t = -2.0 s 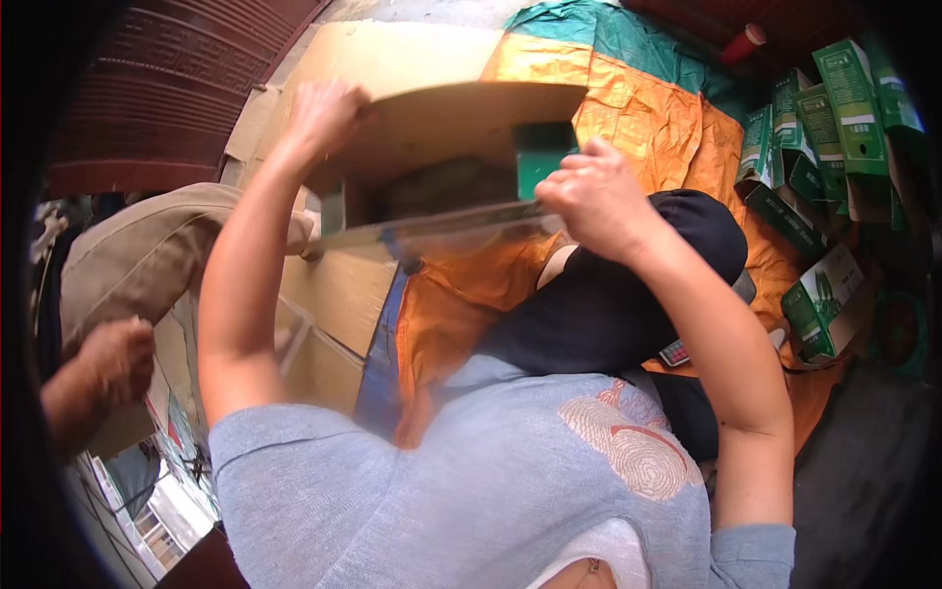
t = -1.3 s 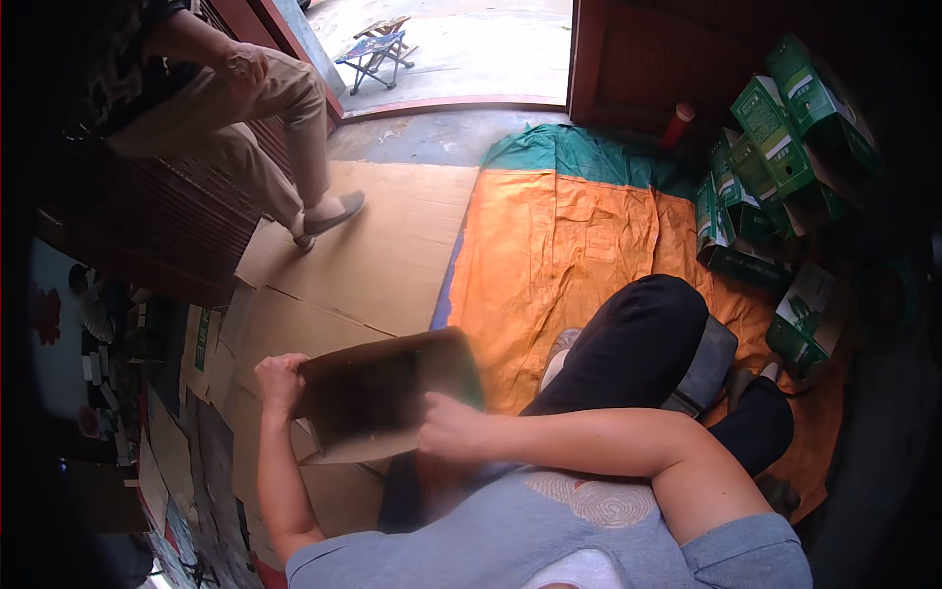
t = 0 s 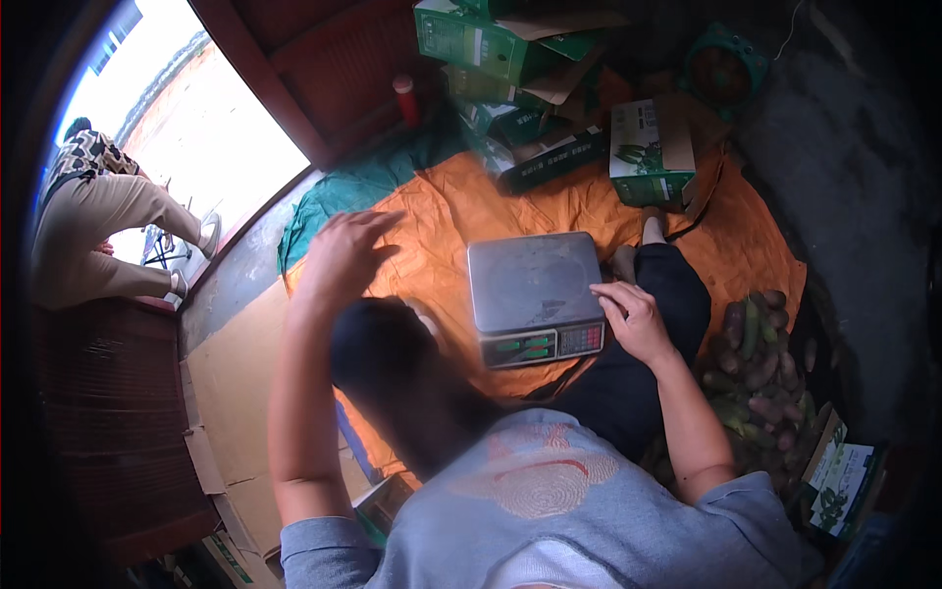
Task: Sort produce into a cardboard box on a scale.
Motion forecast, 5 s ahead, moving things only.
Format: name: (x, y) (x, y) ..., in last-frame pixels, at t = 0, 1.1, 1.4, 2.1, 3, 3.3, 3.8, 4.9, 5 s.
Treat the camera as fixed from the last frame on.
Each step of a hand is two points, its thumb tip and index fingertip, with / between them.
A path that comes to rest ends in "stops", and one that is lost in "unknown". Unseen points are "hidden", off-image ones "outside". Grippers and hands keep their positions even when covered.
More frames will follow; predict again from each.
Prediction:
open cardboard box with yellow rope handles: (658, 150) (658, 150) (658, 150) (719, 143) (696, 176) (589, 216) (548, 260) stops
left hand: (396, 248)/(400, 211) (502, 243)/(506, 216) (503, 243)/(510, 219) (503, 255)/(508, 226) (503, 192)/(491, 170) (479, 178)/(470, 157) (450, 220)/(453, 209) (423, 227)/(440, 200) (424, 227)/(443, 200)
right hand: (607, 298)/(599, 288) (680, 164)/(689, 159) (668, 164)/(675, 161) (758, 149)/(761, 139) (808, 235)/(799, 222) (705, 254)/(697, 248) (652, 286)/(642, 280) (731, 331)/(733, 317) (727, 353)/(731, 339)

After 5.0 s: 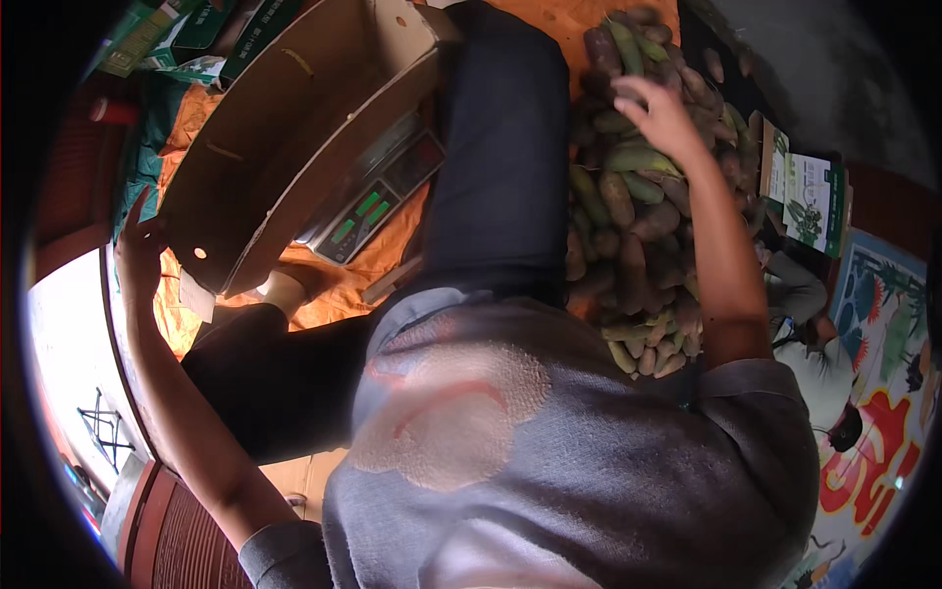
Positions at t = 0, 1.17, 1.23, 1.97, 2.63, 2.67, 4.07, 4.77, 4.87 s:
open cardboard box with yellow rope handles: (299, 140) (299, 140) (299, 140) (280, 137) (292, 167) (288, 158) (292, 146) (291, 149) (293, 142)
purplish-brown radish: hidden (631, 213) (638, 188) (263, 175) hidden hidden (307, 180) stops
yellowish-brown radish: hidden hidden hidden hidden hidden hidden (612, 198) outside (272, 86)
left hand: (158, 234)/(152, 191) (137, 214)/(131, 196) (137, 213)/(131, 194) (160, 235)/(163, 234) (175, 242)/(173, 206) (170, 243)/(167, 207) (159, 229)/(152, 199) (158, 221)/(158, 204) (159, 223)/(159, 211)
right hand: (615, 99)/(611, 78) (618, 241)/(639, 225) (623, 214)/(640, 197) (305, 157)/(276, 129) (293, 192)/(269, 174) (283, 186)/(259, 168) (607, 205)/(634, 202) outside (338, 64)/(337, 34)

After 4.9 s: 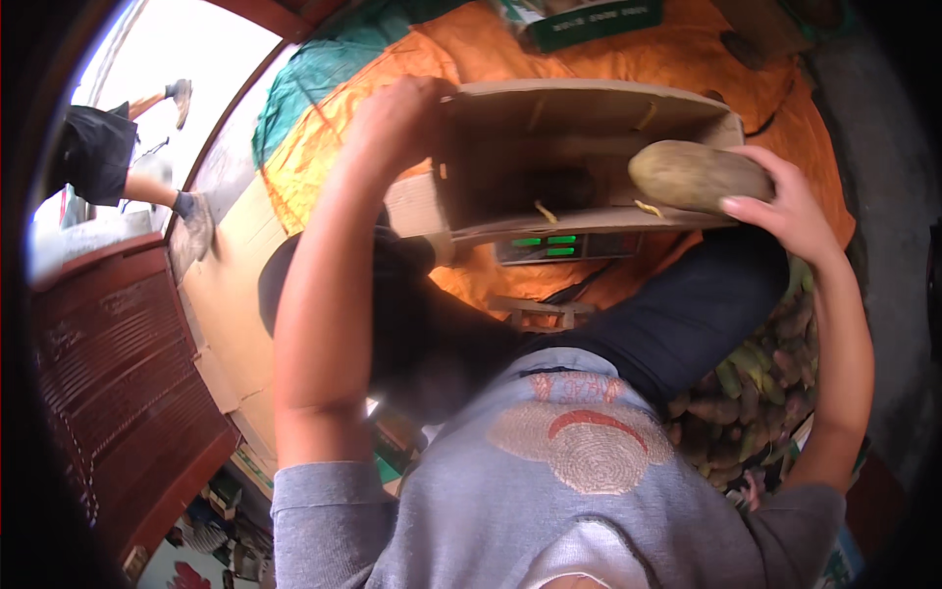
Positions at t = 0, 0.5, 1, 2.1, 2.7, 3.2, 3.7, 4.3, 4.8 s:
yellowish-brown radish: (699, 177) (532, 159) hidden hidden hidden hidden (538, 153) stops
pale pinkish-brown radish: hidden hidden hidden hidden hidden hidden (759, 389) (669, 153) (628, 164)
left hand: (443, 106)/(444, 93) (440, 112)/(439, 116) (446, 118)/(446, 111) (363, 74)/(365, 55) (345, 89)/(353, 74) (362, 75)/(370, 54) (408, 71)/(419, 38) (487, 120)/(497, 86) (488, 120)/(497, 87)
right hand: (729, 206)/(725, 164) (532, 166)/(540, 142) (653, 153)/(632, 114) (681, 400)/(695, 383) (671, 411)/(678, 391) (680, 410)/(689, 391) (764, 395)/(784, 384) (711, 180)/(715, 124) (649, 170)/(660, 140)

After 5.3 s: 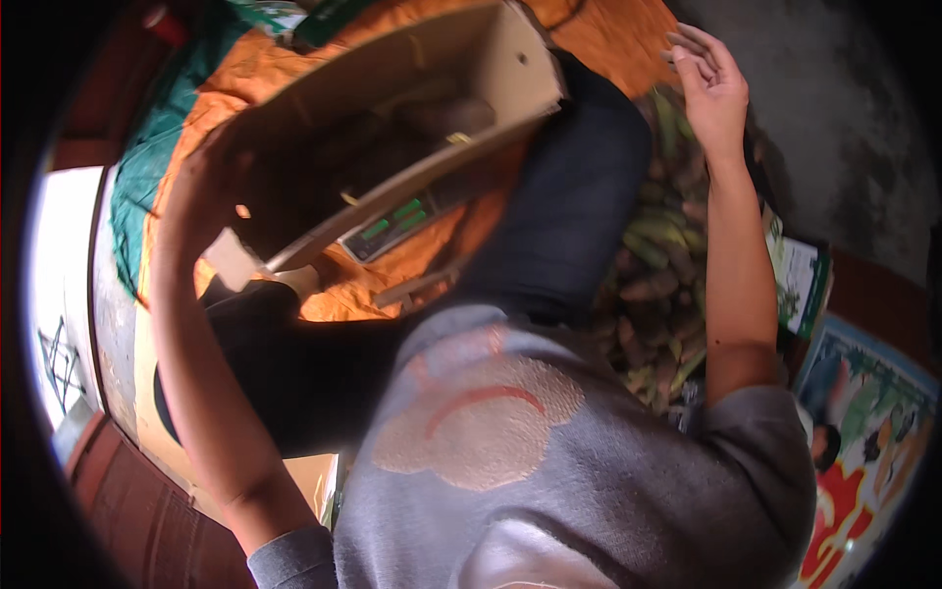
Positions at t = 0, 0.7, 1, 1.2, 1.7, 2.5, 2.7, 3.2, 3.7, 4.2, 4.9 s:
dark reddish-brown radish: hidden (437, 113) hidden hidden hidden (430, 123) (417, 123) (416, 99) stops
left hand: (244, 155)/(247, 112) (225, 150)/(214, 118) (224, 156)/(218, 110) (223, 161)/(219, 102) (209, 173)/(215, 107) (215, 170)/(219, 101) (210, 176)/(218, 107) (225, 170)/(226, 106) (186, 163)/(178, 124) (162, 218)/(145, 190) (161, 168)/(144, 130)
right hand: (671, 53)/(673, 29) (495, 102)/(469, 82) (400, 125)/(388, 112) (386, 130)/(372, 115) (407, 141)/(400, 133) (448, 135)/(438, 106) (439, 128)/(418, 104) (462, 63)/(447, 45) (699, 203)/(703, 203) (658, 235)/(664, 205) (650, 252)/(661, 225)

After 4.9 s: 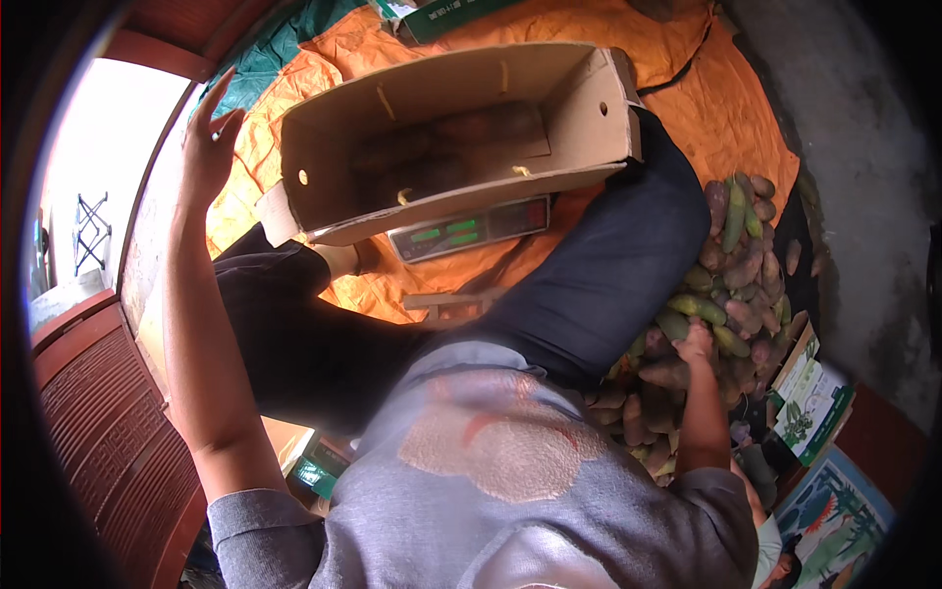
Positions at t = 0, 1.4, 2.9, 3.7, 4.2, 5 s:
pale green radish: (696, 308) (494, 151) stops
green radish with yellow tip and long root: hidden hidden (630, 319) (789, 191) (490, 143) (428, 180)
left hand: (241, 109)/(234, 68) (357, 216)/(368, 203) (210, 113)/(215, 94) (381, 217)/(383, 183) (376, 247)/(390, 201) (307, 128)/(327, 98)
right hand: (680, 339)/(699, 316) (680, 90)/(681, 55) (629, 333)/(634, 340) (826, 240)/(855, 235) (481, 133)/(500, 92) (700, 296)/(710, 285)

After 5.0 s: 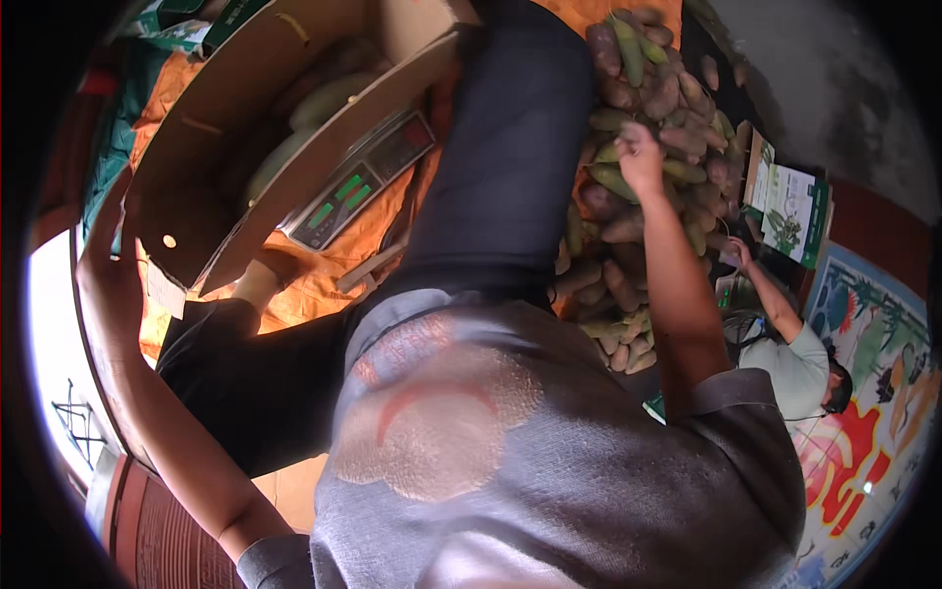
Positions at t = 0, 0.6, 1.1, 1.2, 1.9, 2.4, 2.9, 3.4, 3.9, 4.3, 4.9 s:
open cardboard box with yellow rope handles: (291, 140) (291, 140) (291, 140) (291, 140) (291, 140) (278, 119) (285, 117) stops
plump reddish-brown radish: hidden hidden hidden hidden (629, 152) (334, 42) (239, 161) stops
left hand: (133, 208)/(135, 170) (81, 240)/(80, 218) (79, 249)/(76, 231) (70, 275)/(65, 258) (163, 203)/(169, 167) (245, 250)/(245, 198) (242, 252)/(248, 206) (162, 222)/(164, 171) (101, 257)/(102, 220) (103, 272)/(101, 249) (129, 201)/(130, 169)
right hand: (619, 134)/(625, 119) (540, 251)/(564, 230) (539, 254)/(567, 236) (529, 254)/(563, 235) (625, 173)/(649, 150) (334, 57)/(273, 4) (224, 160)/(188, 145) (641, 71)/(639, 56) (547, 197)/(555, 181) (519, 169)/(542, 164) (554, 171)/(562, 151)

